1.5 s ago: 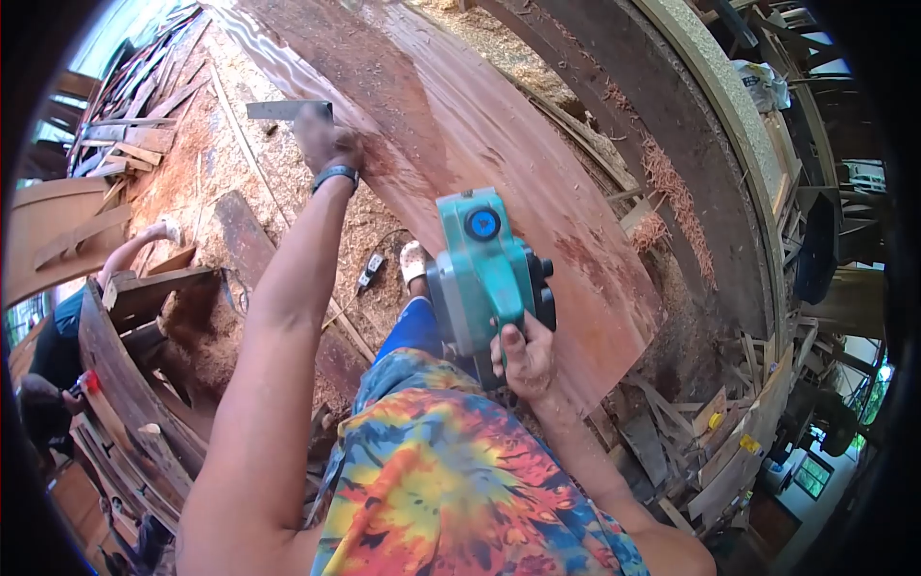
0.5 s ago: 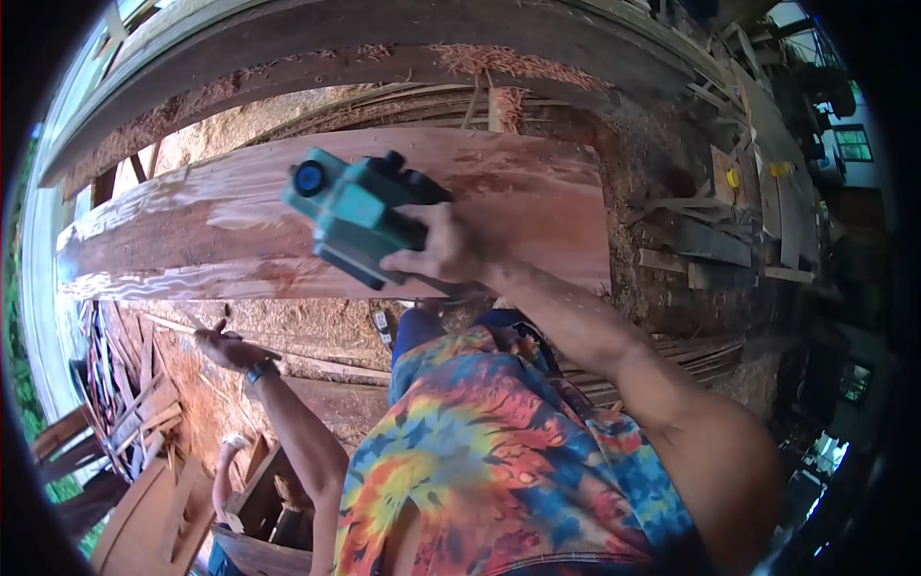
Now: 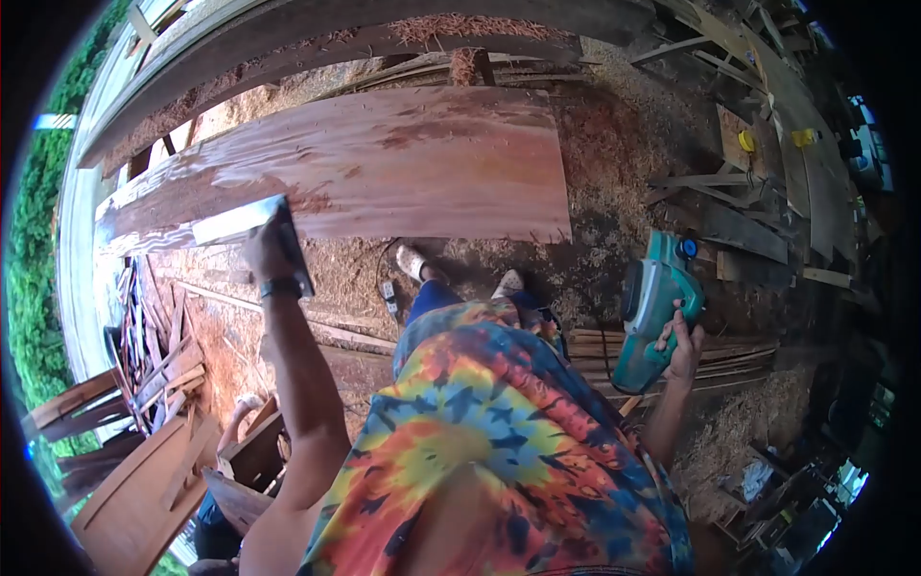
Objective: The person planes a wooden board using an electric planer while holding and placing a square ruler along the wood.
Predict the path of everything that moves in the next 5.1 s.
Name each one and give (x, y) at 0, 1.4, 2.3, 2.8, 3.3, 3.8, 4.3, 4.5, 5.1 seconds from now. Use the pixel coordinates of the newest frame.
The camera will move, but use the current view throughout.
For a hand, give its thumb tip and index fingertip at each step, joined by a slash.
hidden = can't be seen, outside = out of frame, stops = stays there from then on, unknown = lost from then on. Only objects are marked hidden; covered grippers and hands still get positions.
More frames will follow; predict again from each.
teal electric planer: (658, 305) hidden (557, 402) (568, 388) (573, 376) (566, 385) (633, 331) (656, 289) (551, 229)
metal square ruler: (259, 219) (339, 167) (475, 137) (472, 138) (415, 132) (416, 134) (412, 143) (389, 159) (376, 179)
left hand: (282, 210)/(273, 210) (353, 236)/(340, 181) (472, 231)/(458, 216) (468, 229)/(452, 210) (418, 219)/(400, 165) (427, 225)/(400, 166) (413, 214)/(395, 168) (412, 216)/(386, 183) (410, 230)/(371, 192)
right hand: (676, 312)/(673, 302) (603, 384)/(608, 382) (572, 383)/(578, 384) (578, 371)/(587, 369) (580, 360)/(583, 361) (577, 368)/(582, 367) (658, 332)/(640, 325) (681, 322)/(658, 305) (585, 271)/(563, 268)

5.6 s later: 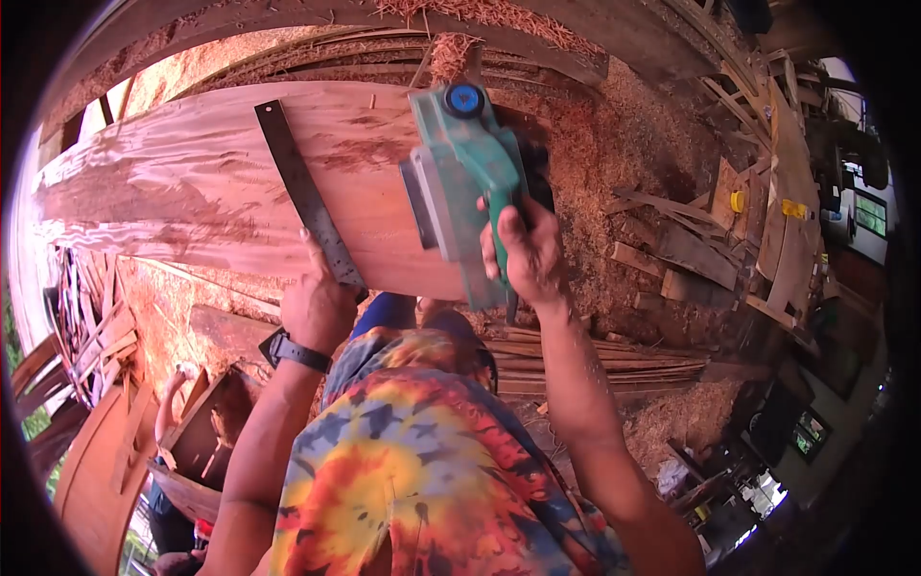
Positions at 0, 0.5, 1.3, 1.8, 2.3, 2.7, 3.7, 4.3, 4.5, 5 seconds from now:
teal electric planer: (468, 187) (459, 224) (344, 174) (297, 316) (120, 233) (95, 194) (94, 212) (130, 240) (203, 267) (147, 224)
metal square ruler: (309, 204) (270, 209) (221, 316) (288, 396) (217, 353) (124, 318) (93, 245) (97, 245) (117, 213) (134, 195)
left hand: (353, 288)/(300, 229) (319, 278)/(262, 229) (297, 346)/(236, 340) (345, 397)/(302, 405) (256, 353)/(236, 359) (152, 313)/(130, 326) (108, 219)/(101, 256) (127, 270)/(108, 257) (133, 263)/(114, 233) (139, 253)/(128, 221)
right hand: (505, 207)/(482, 212) (519, 271)/(486, 265) (368, 132)/(356, 142) (306, 331)/(324, 324) (98, 228)/(128, 226) (67, 188)/(87, 190) (76, 201)/(104, 203) (120, 241)/(156, 243) (203, 305)/(248, 303) (138, 244)/(181, 240)

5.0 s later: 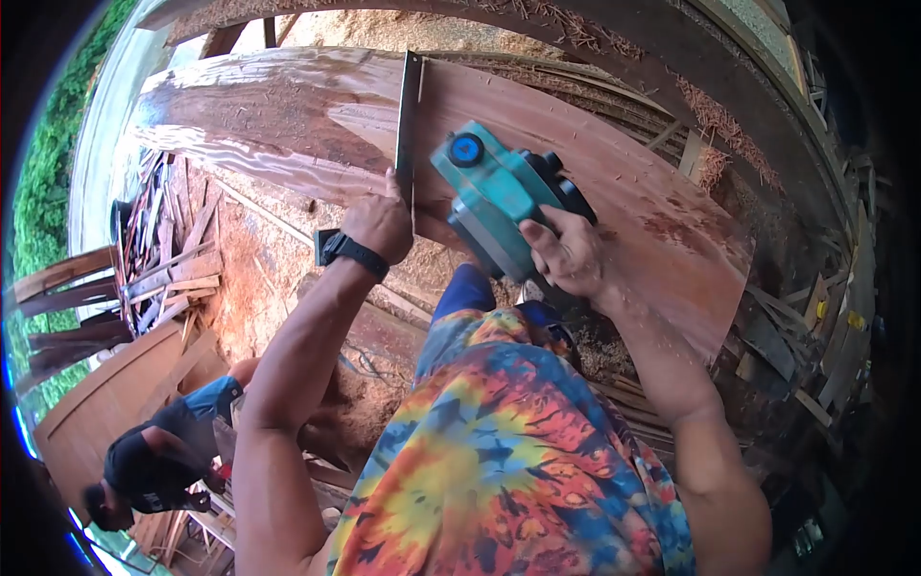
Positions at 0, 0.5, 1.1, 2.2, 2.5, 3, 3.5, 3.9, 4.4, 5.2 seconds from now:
teal electric planer: (504, 202) (362, 93) (577, 277) (581, 262) (617, 292) (420, 119) (530, 196) (628, 284) (468, 128) (507, 250)
metal square ruler: (404, 144) (313, 185) (314, 225) (337, 238) (351, 223) (313, 221) (326, 204) (378, 216) (343, 217) (339, 261)
left hand: (393, 213)/(377, 169) (341, 238)/(306, 202) (353, 262)/(312, 240) (374, 257)/(349, 249) (394, 249)/(360, 242) (354, 240)/(330, 228) (371, 233)/(342, 223) (426, 250)/(391, 236) (390, 246)/(359, 235) (385, 290)/(350, 272)
right hand: (524, 225)/(529, 236) (325, 64)/(352, 91) (626, 330)/(609, 319) (632, 301)/(611, 301) (668, 342)/(645, 336) (408, 87)/(431, 124) (554, 218)/(556, 234) (679, 339)/(658, 332) (481, 84)/(487, 120) (539, 284)/(537, 285)

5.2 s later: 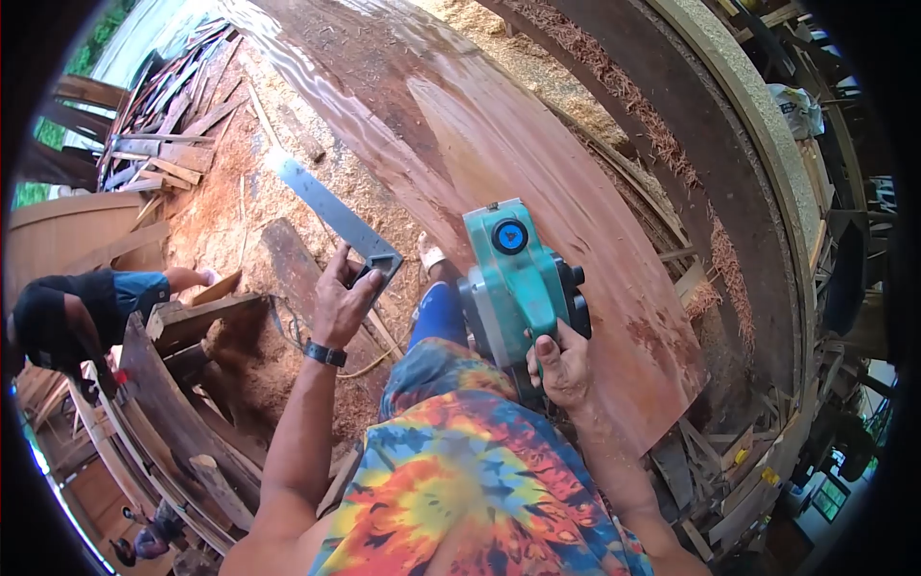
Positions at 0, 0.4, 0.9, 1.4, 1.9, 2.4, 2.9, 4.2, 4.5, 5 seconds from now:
teal electric planer: (520, 292) (416, 107) (394, 61) (507, 282) (447, 142) (389, 50) (482, 264) (506, 292) (459, 172) (425, 90)
metal square ruler: (345, 222) (292, 148) (317, 50) (412, 76) (398, 65) (279, 124) (326, 288) (339, 305) (327, 290) (316, 296)
left hand: (376, 273)/(348, 238) (313, 213)/(297, 171) (292, 108)/(301, 68) (347, 123)/(355, 116) (345, 122)/(349, 111) (282, 184)/(287, 182) (338, 304)/(336, 304) (344, 317)/(343, 318) (329, 300)/(330, 302) (318, 308)/(319, 308)
right hand: (541, 335)/(526, 335) (408, 89)/(423, 128) (374, 31)/(388, 61) (511, 335)/(514, 336) (440, 139)/(454, 169) (369, 9)/(379, 37) (480, 315)/(491, 317) (521, 357)/(517, 349) (478, 175)/(479, 204) (434, 49)/(438, 90)

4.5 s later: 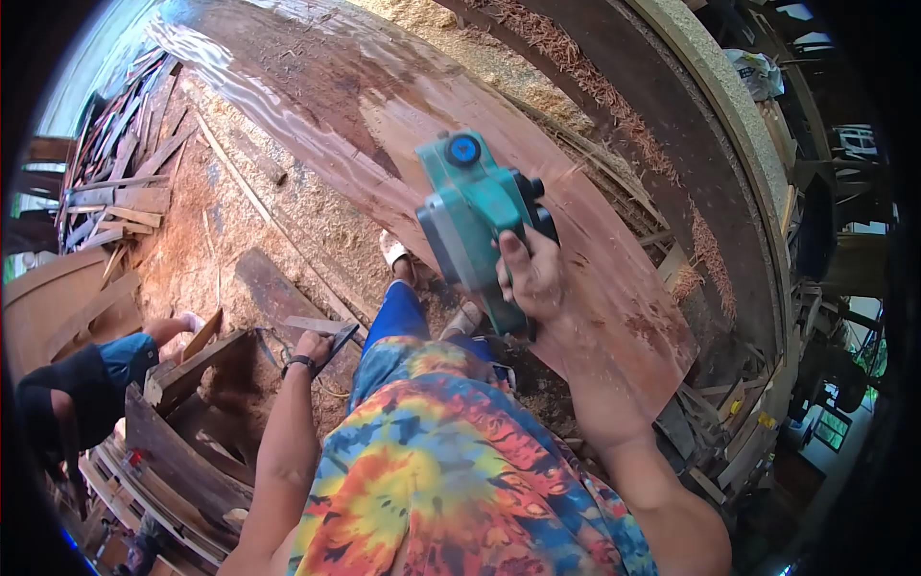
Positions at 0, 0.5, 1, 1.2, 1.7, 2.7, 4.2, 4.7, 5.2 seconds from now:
teal electric planer: (478, 223) (428, 133) (548, 341) (524, 287) (413, 111) (329, 84) (313, 54) (468, 286) (381, 155)
metal square ruler: (327, 327) (316, 335) (343, 344) (341, 330) (320, 341) (315, 344) (315, 356) (353, 383) (314, 340)
left hand: (332, 337)/(332, 337) (322, 346)/(322, 345) (352, 355)/(348, 353) (348, 342)/(347, 343) (326, 349)/(326, 350) (323, 351)/(323, 350) (322, 364)/(324, 362) (351, 383)/(350, 383) (324, 350)/(329, 350)
right hand: (505, 234)/(496, 248) (439, 89)/(438, 129) (583, 401)/(560, 386) (564, 332)/(541, 329) (421, 52)/(422, 93) (307, 45)/(324, 76) (290, 14)/(301, 41) (489, 328)/(481, 326) (379, 134)/(388, 161)

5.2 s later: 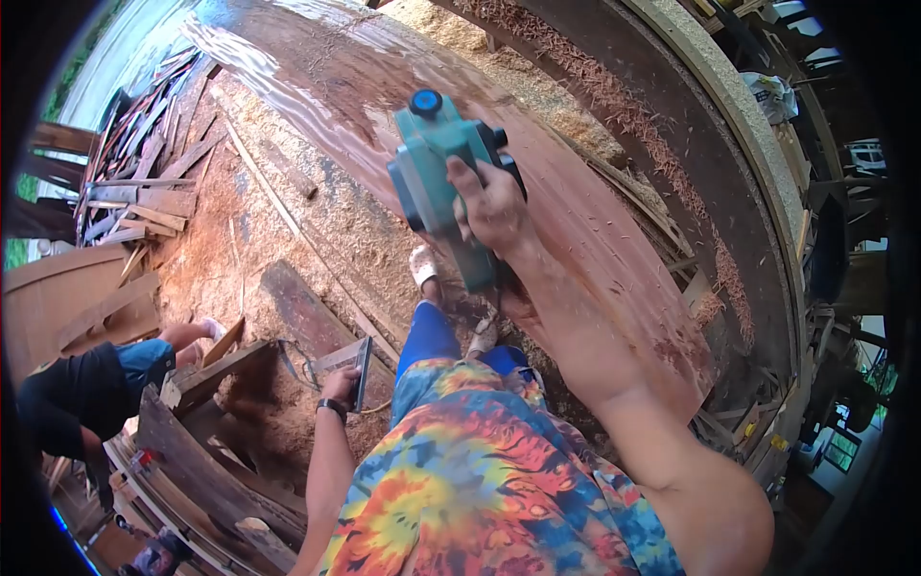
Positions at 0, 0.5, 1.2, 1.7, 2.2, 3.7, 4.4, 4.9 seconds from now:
teal electric planer: (449, 180) (419, 126) (508, 270) (411, 101) (581, 359) (512, 203) (611, 368) (543, 221)
metal square ruler: (347, 356) (334, 355) (284, 324) (289, 166) (457, 205) (396, 152) (530, 236) (407, 179)
left hand: (356, 366)/(361, 366) (362, 380)/(366, 385) (334, 366)/(330, 359) (290, 266)/(286, 253) (391, 270)/(388, 262) (328, 227)/(319, 218) (461, 286)/(455, 278) (345, 265)/(339, 257)
right hand: (452, 161)/(452, 186) (415, 80)/(417, 114) (530, 294)/(518, 298) (403, 58)/(408, 93) (613, 401)/(585, 388) (511, 191)/(504, 208) (645, 412)/(614, 401) (566, 213)/(543, 233)

